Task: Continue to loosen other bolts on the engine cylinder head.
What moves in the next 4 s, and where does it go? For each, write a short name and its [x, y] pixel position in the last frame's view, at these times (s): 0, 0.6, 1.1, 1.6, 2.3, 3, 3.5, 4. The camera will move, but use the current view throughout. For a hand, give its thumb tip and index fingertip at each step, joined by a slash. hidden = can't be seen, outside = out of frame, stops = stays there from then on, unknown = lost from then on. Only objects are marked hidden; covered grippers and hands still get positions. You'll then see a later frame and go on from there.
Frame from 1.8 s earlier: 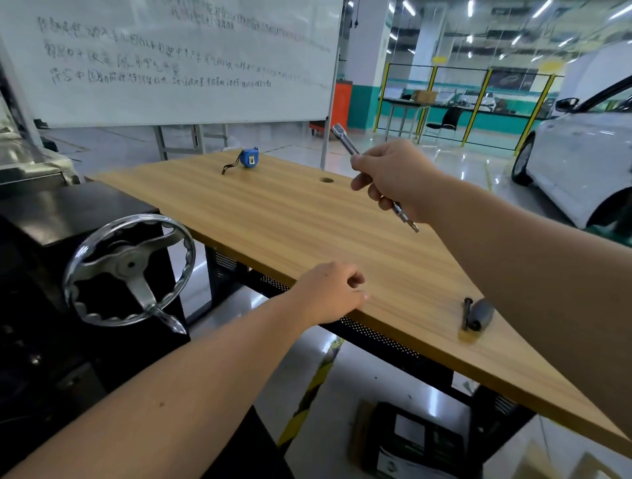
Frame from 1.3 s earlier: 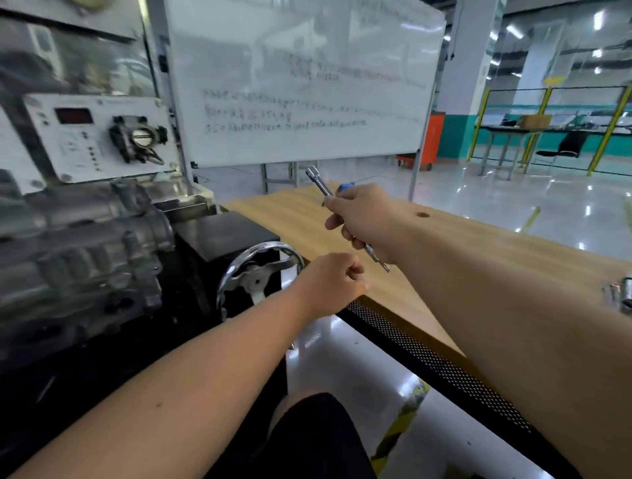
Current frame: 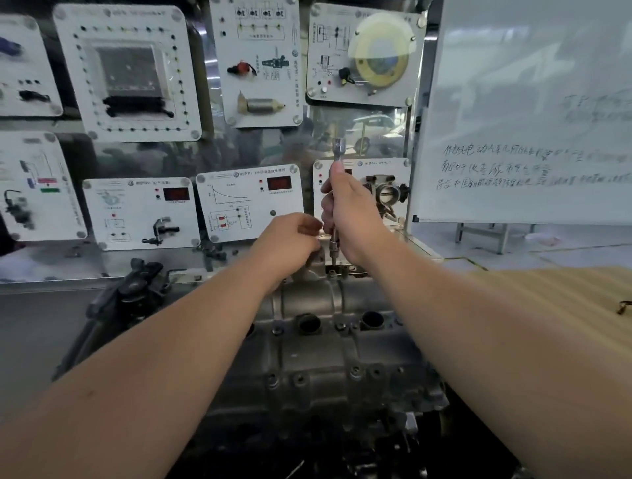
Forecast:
steel socket extension bar: [336, 202] [327, 209] [332, 205] [330, 221] [331, 209] [334, 214] [333, 203] [331, 220]
left hand: [313, 245]/[324, 229] [339, 248]/[334, 251] [343, 248]/[335, 255] [344, 247]/[335, 252] [339, 239]/[338, 249] [337, 217]/[340, 235] [349, 215]/[348, 214] [322, 246]/[328, 251]
right hand: [334, 164]/[325, 196] [318, 193]/[317, 218] [324, 195]/[317, 200] [329, 151]/[330, 167] [321, 147]/[315, 168] [329, 149]/[335, 159] [322, 150]/[311, 164] [333, 145]/[307, 185]

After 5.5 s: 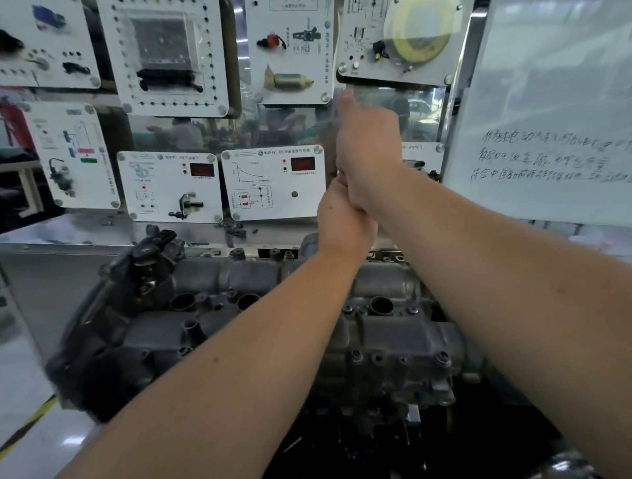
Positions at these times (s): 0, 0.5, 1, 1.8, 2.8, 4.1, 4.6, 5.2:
steel socket extension bar: [345, 182] [358, 186] [355, 190] [349, 195] outside hidden outside [290, 311]
ratchet wrench with black handle: hidden hidden hidden hidden hidden hidden outside [529, 326]
left hand: [356, 206]/[353, 187] [369, 193]/[358, 188] [340, 216]/[339, 214] [361, 212]/[346, 223] outside unknown
right hand: [344, 98]/[336, 133] [337, 103]/[366, 129] [367, 116]/[331, 148] [346, 121]/[360, 143] outside unknown

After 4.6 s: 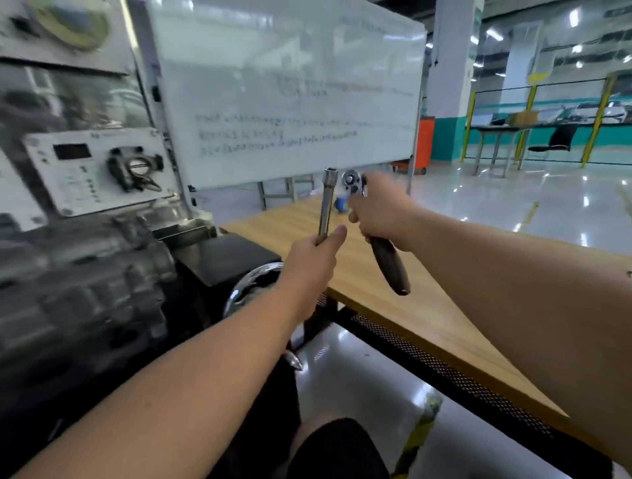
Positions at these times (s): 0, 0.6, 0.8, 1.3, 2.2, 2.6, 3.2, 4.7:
steel socket extension bar: [323, 229] outside outside outside outside outside [8, 166] [4, 167]
ratchet wrench with black handle: [378, 237] [95, 206] [69, 223] [16, 219] outside [5, 136] [0, 69] outside
left hand: [343, 226]/[334, 252] outside outside outside outside outside outside outside
right hand: [354, 200]/[353, 202] outside outside outside outside outside [11, 88]/outside outside

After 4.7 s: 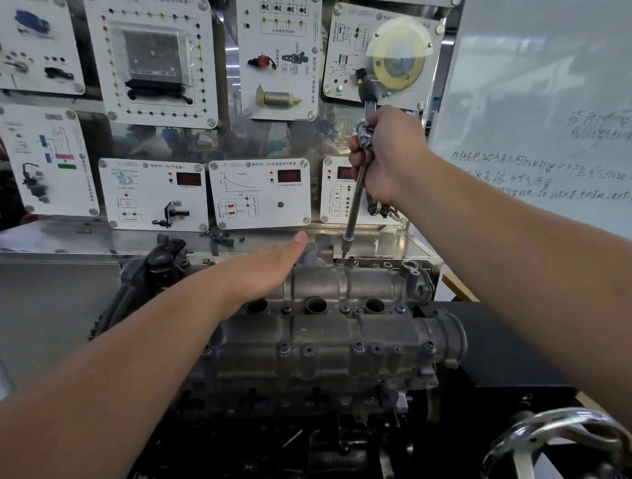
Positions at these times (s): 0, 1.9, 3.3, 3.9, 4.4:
steel socket extension bar: [355, 204] [342, 204] [349, 211] [346, 204] [326, 237]
ratchet wrench with black handle: [367, 111] [285, 122] [321, 141] [433, 147] [428, 231]
left hand: [307, 228]/[299, 238] [353, 229]/[341, 253] [351, 228]/[344, 250] [363, 200]/[342, 230] [347, 232]/[317, 266]
right hand: [370, 130]/[366, 127] [316, 141]/[316, 147] [332, 141]/[343, 150] [350, 100]/[373, 112] [392, 159]/[360, 186]

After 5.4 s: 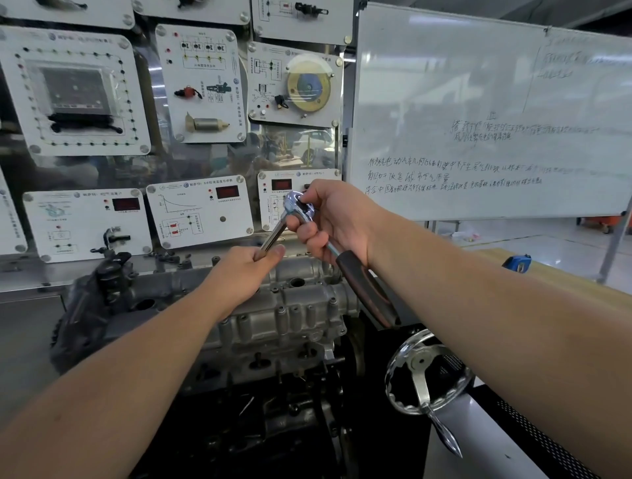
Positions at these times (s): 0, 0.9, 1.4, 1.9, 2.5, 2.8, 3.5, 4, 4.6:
steel socket extension bar: [263, 251] [455, 306] [518, 342] [557, 367] [532, 365] [433, 292] [274, 199] [273, 205] [267, 206]
ratchet wrench with black handle: [341, 257] [558, 379] outside hidden outside hidden hidden hidden hidden
left hand: [282, 244]/[256, 270] [466, 295]/[473, 339] [519, 317]/[528, 361] [559, 344]/[566, 389] [534, 344]/[544, 387] [431, 293]/[440, 333] [279, 221]/[275, 232] [275, 232]/[273, 244] [271, 234]/[272, 236]
right hand: [298, 206]/[294, 212] [483, 291]/[476, 265] outside outside [618, 329]/[606, 344] [431, 252]/[422, 267] [267, 145]/[268, 168] [269, 157]/[265, 177] [259, 173]/[254, 178]

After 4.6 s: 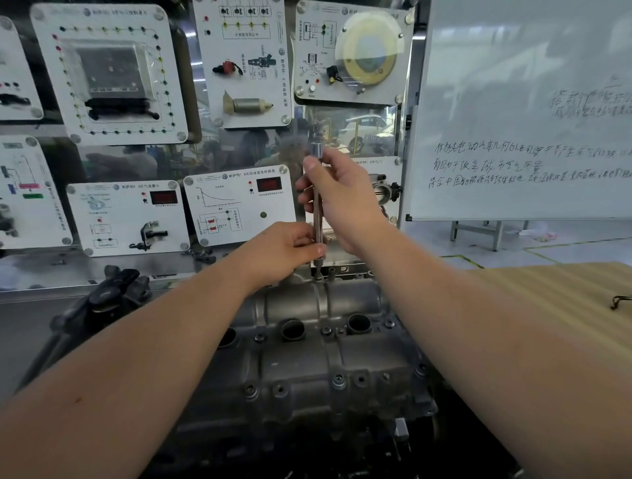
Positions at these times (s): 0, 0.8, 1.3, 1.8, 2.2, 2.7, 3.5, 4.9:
left hand: [323, 246]/[324, 249] [317, 249]/[326, 248] [323, 251]/[327, 246] [323, 252]/[333, 243] [322, 252]/[333, 237] [322, 254]/[334, 242] [324, 249]/[328, 244] [322, 244]/[326, 243]
right hand: [309, 162]/[303, 168] [318, 172]/[309, 178] [310, 175]/[301, 194] [316, 195]/[321, 173] [305, 209]/[309, 192] [304, 208]/[312, 180] [319, 201]/[313, 194] [319, 202]/[314, 178]

